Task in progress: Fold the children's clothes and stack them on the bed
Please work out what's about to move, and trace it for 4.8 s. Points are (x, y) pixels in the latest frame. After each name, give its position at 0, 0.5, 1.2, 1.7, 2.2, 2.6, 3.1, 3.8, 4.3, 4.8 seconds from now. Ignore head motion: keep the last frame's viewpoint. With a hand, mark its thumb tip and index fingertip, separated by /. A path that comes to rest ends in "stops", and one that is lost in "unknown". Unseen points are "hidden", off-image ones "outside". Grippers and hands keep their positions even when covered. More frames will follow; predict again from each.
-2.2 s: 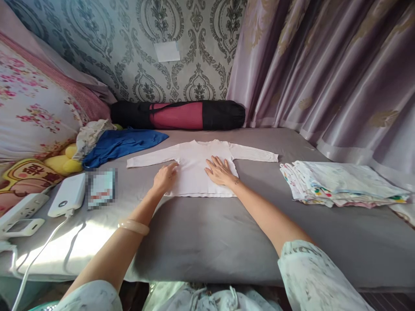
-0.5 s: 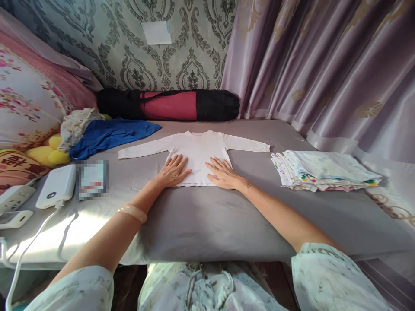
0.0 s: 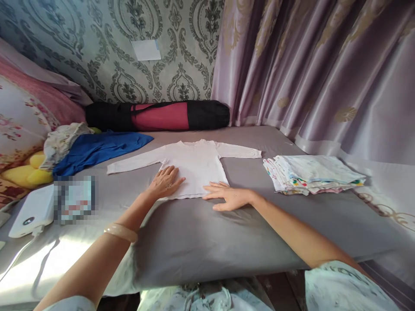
left hand: (183, 178)/(179, 171) (200, 170)/(198, 164) (202, 170)/(200, 163) (203, 169)/(200, 162) (203, 169)/(200, 163) (209, 154)/(208, 152) (222, 153)/(216, 143) (223, 155)/(218, 142) (186, 145)/(186, 146) (180, 138)/(185, 144)
right hand: (213, 211)/(202, 200) (243, 152)/(238, 151) (257, 151)/(255, 149) (246, 144)/(246, 144) unknown

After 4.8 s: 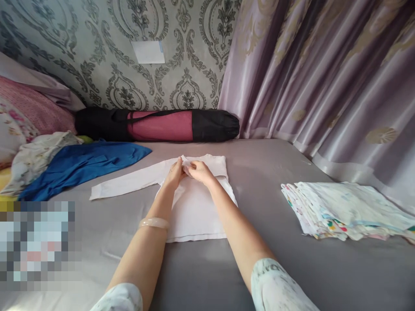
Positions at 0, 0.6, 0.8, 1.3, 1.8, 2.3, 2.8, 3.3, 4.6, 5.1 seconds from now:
left hand: (181, 155)/(188, 161) (187, 163)/(188, 158) (185, 166)/(187, 160) (180, 169)/(184, 163) (184, 168)/(187, 162) (190, 171)/(188, 165) (186, 172)/(187, 166) (181, 171)/(184, 165) (113, 176)/(106, 176) (109, 188)/(96, 186)

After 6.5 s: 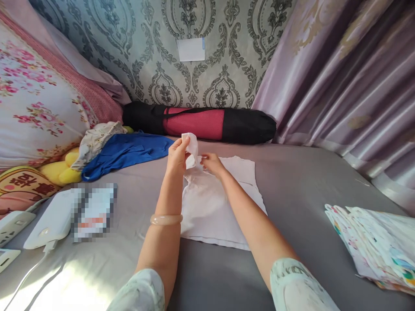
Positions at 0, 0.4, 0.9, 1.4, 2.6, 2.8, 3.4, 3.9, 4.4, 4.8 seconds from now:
left hand: (193, 136)/(192, 139) (222, 152)/(221, 158) (191, 157)/(193, 150) (200, 172)/(202, 159) (216, 169)/(213, 162) (216, 169)/(213, 162) (213, 167)/(207, 160) (212, 164)/(205, 158) (208, 165)/(202, 160) (213, 164)/(206, 158)
right hand: (200, 160)/(199, 157) (229, 157)/(217, 161) (227, 160)/(226, 159) (237, 166)/(236, 161) (219, 171)/(217, 163) (219, 171)/(217, 163) (227, 167)/(232, 160) (229, 165)/(234, 160) (239, 165)/(246, 161) (233, 163)/(238, 157)

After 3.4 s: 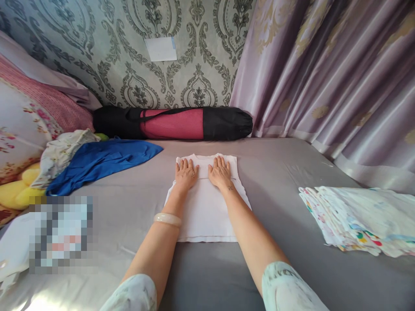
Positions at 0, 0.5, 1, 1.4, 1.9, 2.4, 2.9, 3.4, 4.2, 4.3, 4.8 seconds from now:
left hand: (197, 166)/(190, 160) (195, 164)/(189, 158) (192, 164)/(186, 160) (196, 163)/(189, 158) (198, 165)/(193, 160) (174, 178)/(171, 180) (180, 183)/(176, 181) (175, 181)/(174, 177) (193, 184)/(190, 172) (192, 185)/(190, 172) (194, 198)/(193, 182)
right hand: (210, 164)/(215, 157) (212, 163)/(217, 157) (222, 161)/(228, 157) (216, 160)/(220, 154) (214, 160)/(218, 155) (235, 168)/(232, 163) (237, 181)/(238, 179) (240, 181)/(237, 178) (219, 185)/(219, 172) (219, 185)/(219, 172) (221, 200)/(217, 184)

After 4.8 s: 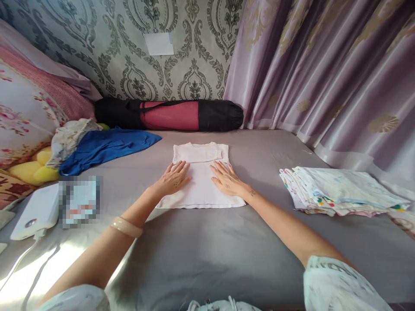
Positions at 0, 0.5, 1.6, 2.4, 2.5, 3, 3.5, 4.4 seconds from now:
white long-sleeved child's shirt: (201, 175) (201, 175) (201, 178) (200, 176) (200, 174) (200, 161) (201, 157) (202, 156)
left hand: (190, 177)/(190, 165) (190, 186)/(189, 173) (180, 208)/(185, 204) (164, 199)/(168, 198) (162, 193)/(165, 193) (168, 159)/(169, 160) (173, 148)/(174, 148) (176, 146)/(174, 146)

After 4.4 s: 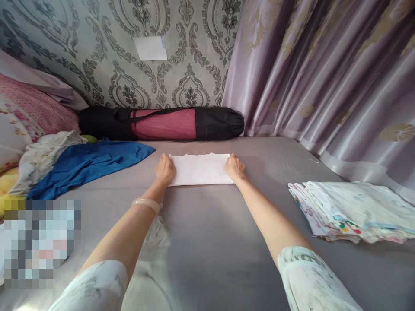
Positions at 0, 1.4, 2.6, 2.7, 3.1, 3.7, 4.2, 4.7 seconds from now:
left hand: (171, 160)/(169, 159) (198, 166)/(195, 159) (183, 164)/(175, 159) (183, 164)/(175, 160) (184, 162)/(178, 156) (184, 164)/(178, 159) (193, 167)/(188, 161) (195, 166)/(189, 159)
right hand: (230, 160)/(231, 159) (200, 168)/(197, 159) (218, 162)/(222, 156) unknown

